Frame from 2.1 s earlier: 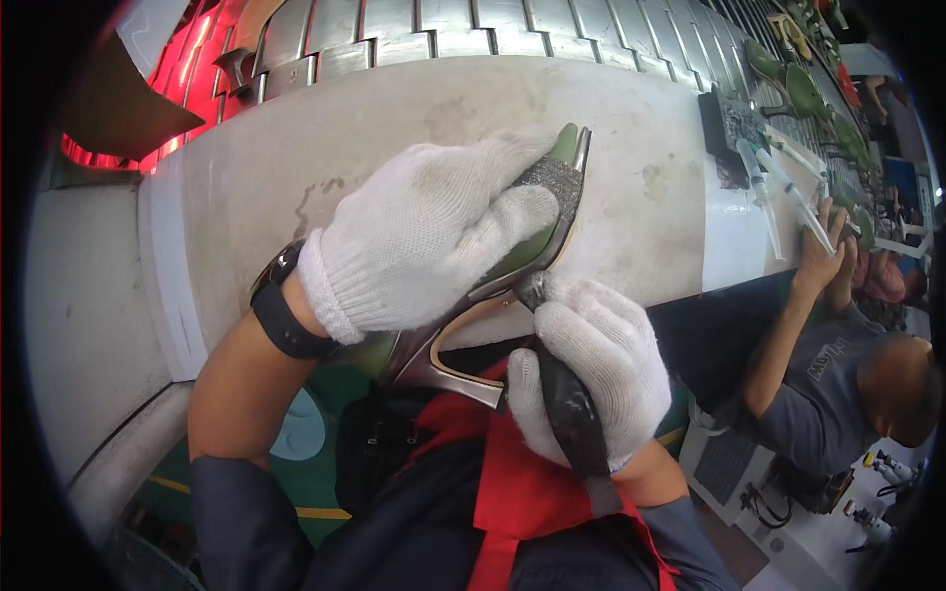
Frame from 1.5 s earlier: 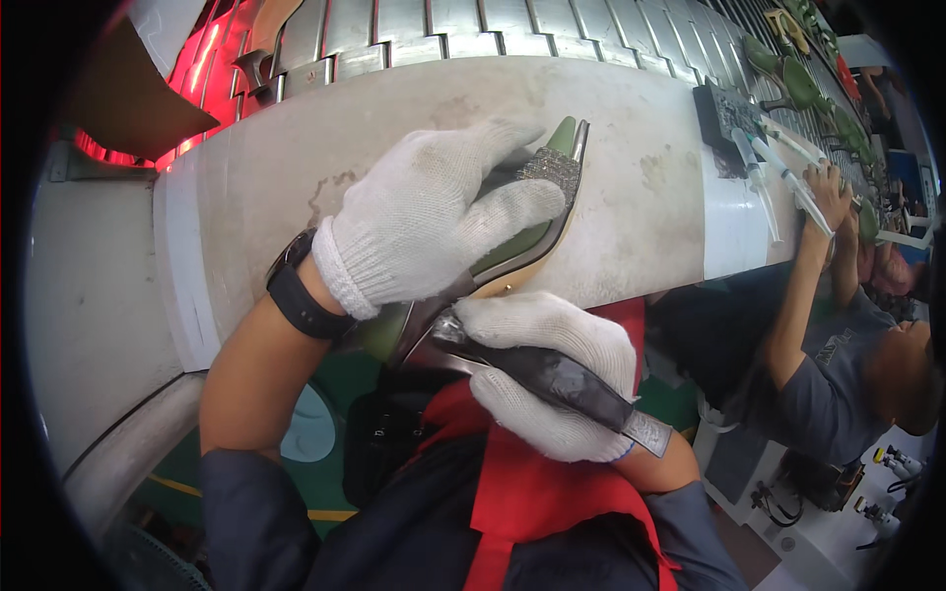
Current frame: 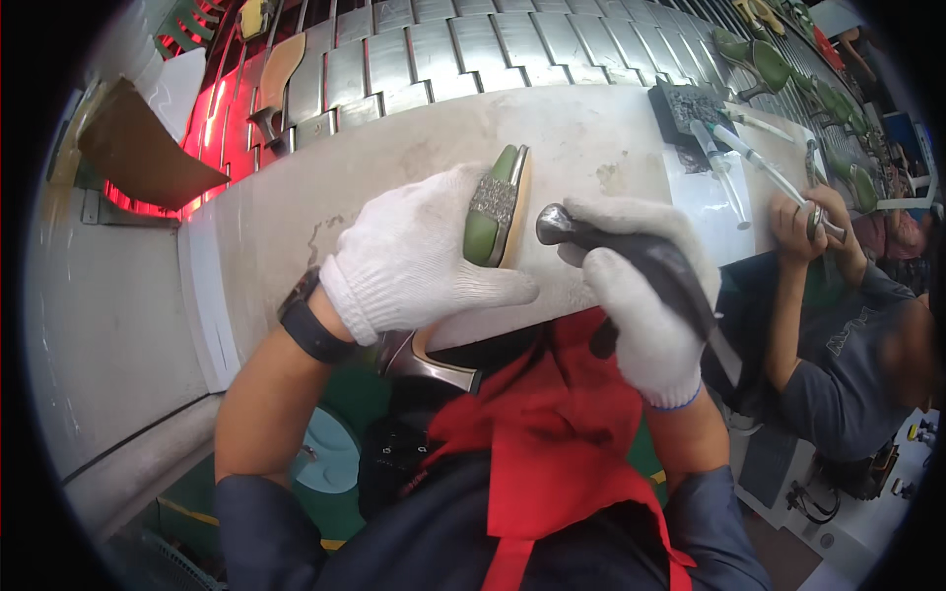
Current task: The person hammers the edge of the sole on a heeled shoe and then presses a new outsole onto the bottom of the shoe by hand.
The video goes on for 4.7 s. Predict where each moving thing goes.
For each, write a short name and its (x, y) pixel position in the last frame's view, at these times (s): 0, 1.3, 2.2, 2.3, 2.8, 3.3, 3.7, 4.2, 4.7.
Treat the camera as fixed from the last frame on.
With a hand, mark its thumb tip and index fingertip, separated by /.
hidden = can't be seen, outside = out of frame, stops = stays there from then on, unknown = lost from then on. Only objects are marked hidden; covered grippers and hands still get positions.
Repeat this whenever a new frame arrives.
silver heeled shoe on green last: (473, 266) (531, 312) (387, 281) (387, 289) (386, 280) (385, 274) (385, 277) (383, 282) (372, 273)
cobbler's hammer: (650, 269) (771, 490) (578, 329) (579, 323) (561, 474) (567, 402) (572, 368) (549, 275) (492, 158)
left hand: (512, 276)/(475, 189) (575, 318)/(599, 184) (483, 344)/(420, 289) (482, 341)/(415, 293) (462, 335)/(424, 297) (442, 337)/(439, 312) (444, 334)/(437, 339) (445, 333)/(441, 344) (447, 337)/(437, 317)
right hand: (592, 255)/(593, 213) (685, 545)/(713, 436) (530, 312)/(510, 306) (535, 307)/(512, 303) (515, 501)/(504, 447) (534, 446)/(523, 378) (536, 420)/(514, 346) (506, 301)/(506, 283) (411, 180)/(405, 229)

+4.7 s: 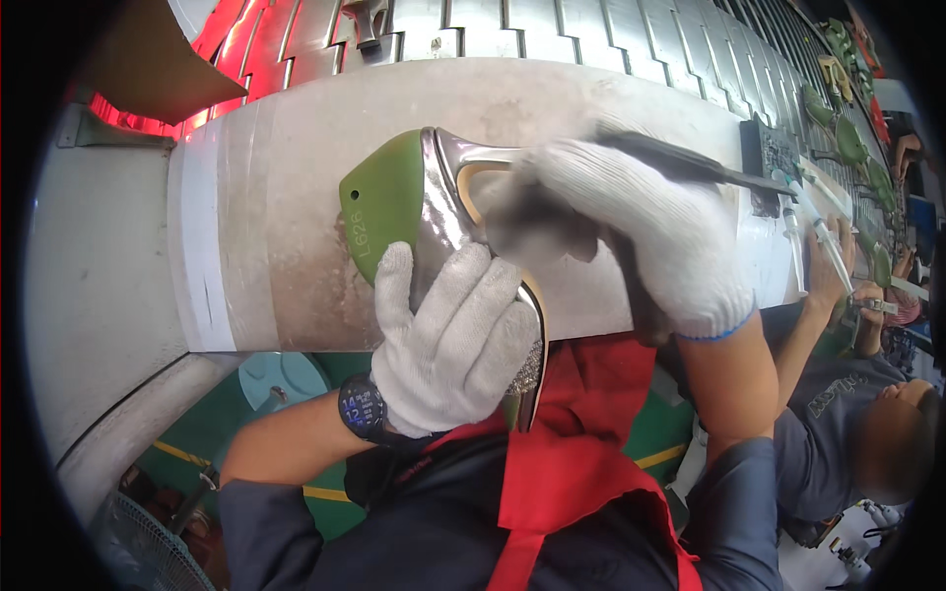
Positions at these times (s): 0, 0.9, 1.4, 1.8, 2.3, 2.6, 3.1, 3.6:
silver heeled shoe on green last: (443, 236) (477, 282) (471, 270) (463, 248) (478, 254) (463, 249) (466, 238) (454, 230)
cobbler's hammer: (643, 160) (588, 154) (589, 157) (601, 165) (750, 346) (675, 271) (739, 445) (626, 192)
left hand: (512, 323)/(522, 307) (475, 317)/(464, 133) (454, 314)/(458, 142) (453, 310)/(456, 149) (479, 312)/(549, 240) (472, 312)/(527, 236) (468, 309)/(514, 237) (487, 323)/(516, 235)
right hand: (549, 151)/(507, 198) (601, 40)/(537, 87) (571, 46)/(533, 104) (609, 100)/(557, 134) (791, 393)/(766, 347) (743, 306)/(673, 268) (791, 511)/(732, 493) (657, 232)/(679, 188)

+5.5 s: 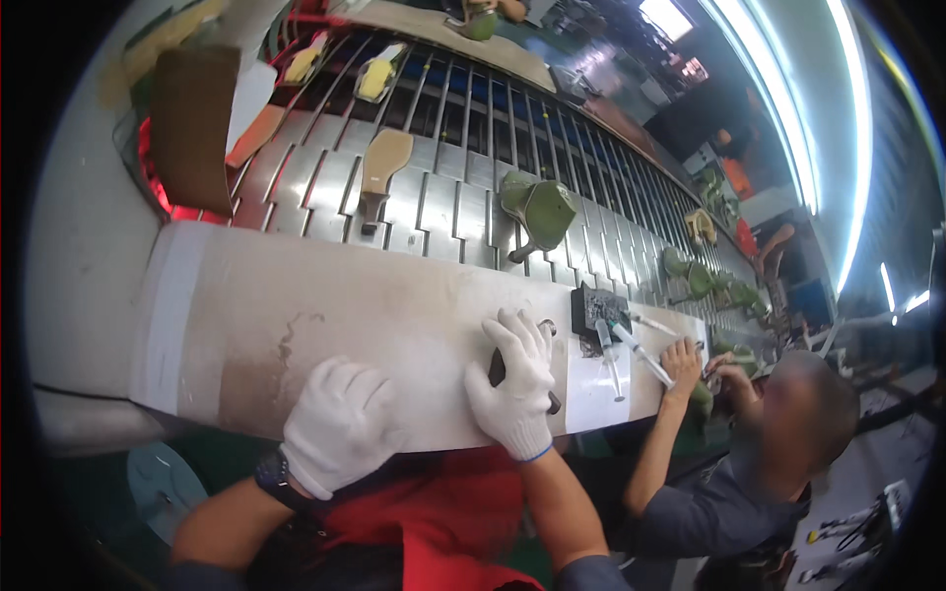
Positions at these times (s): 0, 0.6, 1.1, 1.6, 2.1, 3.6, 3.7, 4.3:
tan outsole with heel: (381, 170) (381, 170) (381, 170) (402, 169) (433, 224) (471, 297) (465, 302) (448, 307)
rhinestone shoe upper on green last: (378, 74) (378, 74) (378, 74) (378, 74) (378, 74) (306, 331) (302, 334) (295, 339)
left hand: (398, 433)/(391, 391) (380, 418)/(377, 385) (356, 284)/(337, 253) (391, 205)/(382, 191) (413, 203)/(396, 174) (266, 381)/(216, 321) stops
right hand: (478, 359)/(494, 319) (507, 344)/(509, 326) (497, 358)/(505, 343) (483, 341)/(502, 296) (468, 267)/(467, 243) (413, 371)/(424, 353) (404, 380)/(418, 361) (427, 324)/(413, 359)

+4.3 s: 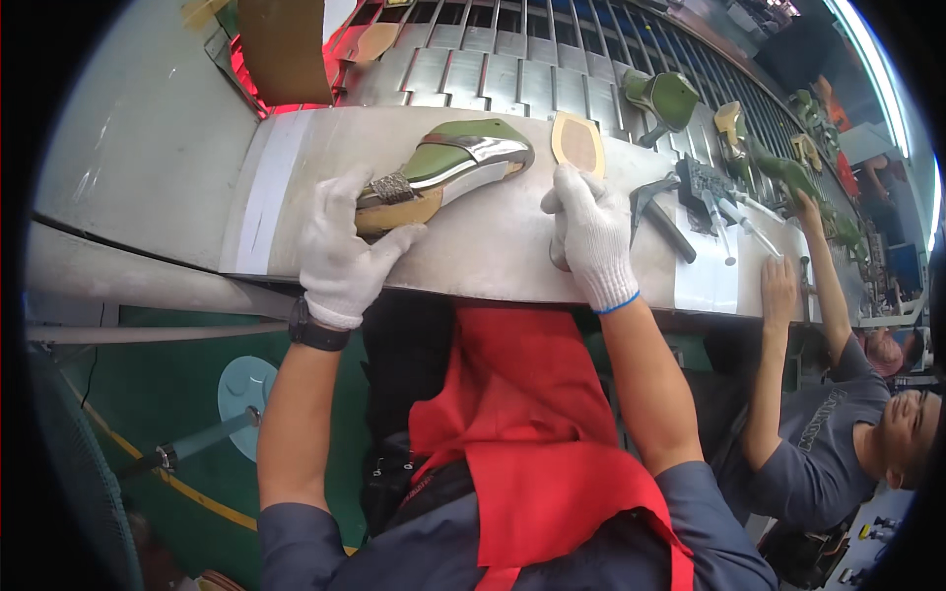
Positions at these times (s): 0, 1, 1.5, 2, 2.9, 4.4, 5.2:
tan outsole with heel: (578, 160) (587, 309) (530, 272) (520, 252) (506, 264) (541, 180) (411, 242)
rhinestone shoe upper on green last: (443, 173) (421, 116) (503, 156) (496, 162) (479, 173) (465, 191) (382, 144)
left hand: (410, 226)/(367, 167) (392, 64)/(399, 37) (511, 155)/(534, 114) (529, 314)/(523, 129) (405, 136)/(523, 142) (445, 47)/(501, 53) (305, 154)/(351, 138)
right hand: (561, 168)/(548, 203) (586, 339)/(566, 331) (547, 298)/(504, 305) (541, 309)/(497, 305) (516, 310)/(477, 318) (557, 175)/(507, 190) (479, 276)/(443, 291)

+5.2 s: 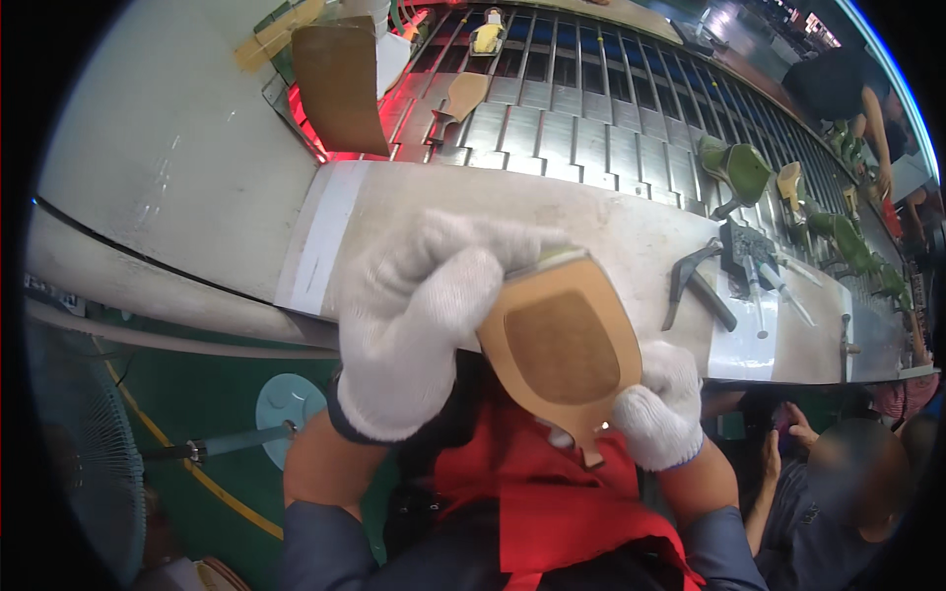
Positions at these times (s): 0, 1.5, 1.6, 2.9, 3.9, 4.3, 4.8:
tan outsole with heel: (562, 355) (417, 355) (416, 349) (530, 341) (477, 347) (473, 335) (521, 340)
rhinestone shoe upper on green last: (544, 262) (471, 312) (472, 310) (509, 300) (462, 295) (502, 321) (492, 327)
left hand: (478, 271)/(519, 256) (361, 264)/(368, 255) (361, 260)/(367, 255) (495, 209)/(534, 241) (375, 242)/(506, 254) (439, 212)/(468, 219) (499, 190)/(525, 203)
right hand: (610, 383)/(569, 386) (458, 390)/(488, 388) (460, 370)/(496, 373) (549, 339)/(573, 254) (504, 348)/(480, 286) (476, 259)/(476, 235) (508, 237)/(521, 211)

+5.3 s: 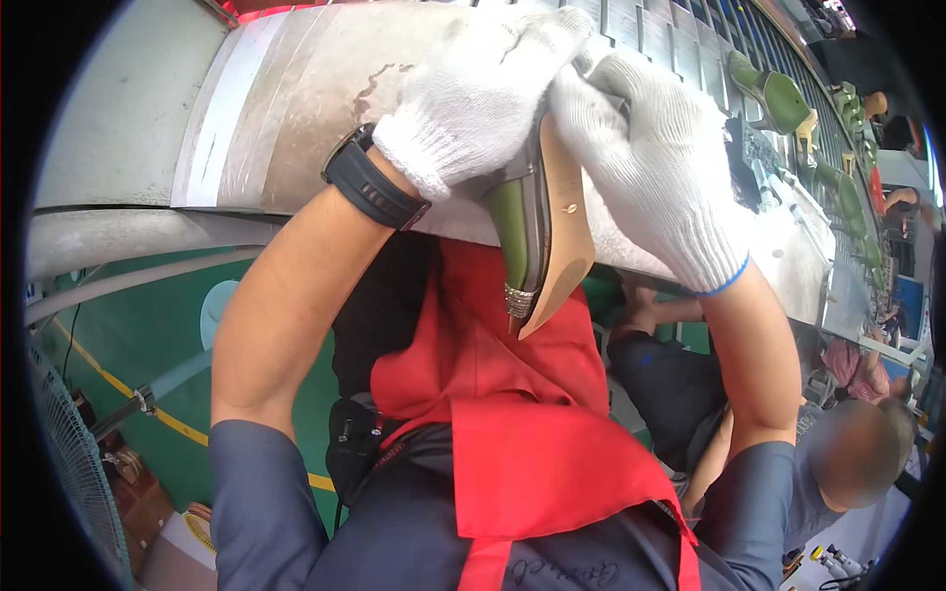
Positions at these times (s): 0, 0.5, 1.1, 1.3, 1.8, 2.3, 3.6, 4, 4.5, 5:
tan outsole with heel: (563, 229) (557, 221) (571, 212) (575, 219) (562, 218) (544, 203) (568, 305) (574, 302) (587, 296) (583, 157)
rhinestone shoe upper on green last: (517, 222) (507, 225) (523, 222) (526, 229) (510, 202) (513, 158) (515, 303) (522, 303) (535, 294) (552, 121)
left hand: (553, 30)/(566, 42) (546, 26)/(577, 53) (540, 72)/(565, 26) (548, 79)/(570, 27) (568, 70)/(561, 51) (500, 258)/(495, 152) (514, 322)/(516, 278) (550, 342)/(520, 275) (558, 336)/(524, 265) (506, 190)/(521, 70)
right hand: (558, 91)/(582, 79) (546, 185)/(561, 104) (548, 142)/(569, 86) (538, 159)/(557, 107) (508, 123)/(522, 106) (549, 220)/(554, 114) (540, 385)/(509, 346) (532, 387)/(515, 359) (513, 393)/(509, 345) (567, 237)/(555, 227)

